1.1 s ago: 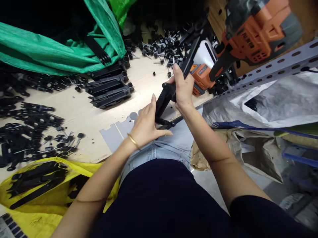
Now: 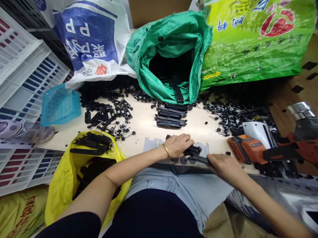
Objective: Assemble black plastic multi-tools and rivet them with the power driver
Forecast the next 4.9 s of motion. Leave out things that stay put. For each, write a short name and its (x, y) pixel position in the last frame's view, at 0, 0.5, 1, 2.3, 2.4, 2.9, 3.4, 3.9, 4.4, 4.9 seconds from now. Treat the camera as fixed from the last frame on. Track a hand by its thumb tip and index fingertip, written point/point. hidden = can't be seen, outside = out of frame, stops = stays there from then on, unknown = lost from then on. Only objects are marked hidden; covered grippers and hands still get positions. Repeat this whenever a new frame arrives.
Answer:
black folding multi-tool assembly: (191, 152) (176, 183) (192, 168) (171, 123) stops
long black plastic handle piece: (178, 94) (178, 94) (178, 94) (189, 78) (194, 87) (200, 137) (198, 142) (184, 141) stops
small black plastic link piece: hidden hidden hidden hidden hidden hidden (144, 111) (167, 138) (179, 140) (179, 139)
left hand: (185, 153)/(191, 145) (182, 201)/(187, 168) (200, 182)/(199, 149) (184, 129)/(185, 113) (183, 129)/(184, 112) (136, 111)/(140, 106) (144, 114)/(146, 111) (170, 142)/(169, 132) (178, 143)/(180, 137) (179, 140)/(180, 136)
right hand: (207, 161)/(209, 163) (177, 197)/(190, 201) unknown

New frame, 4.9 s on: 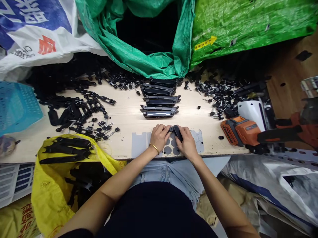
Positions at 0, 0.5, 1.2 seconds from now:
long black plastic handle piece: (178, 134) (178, 131) (180, 127)

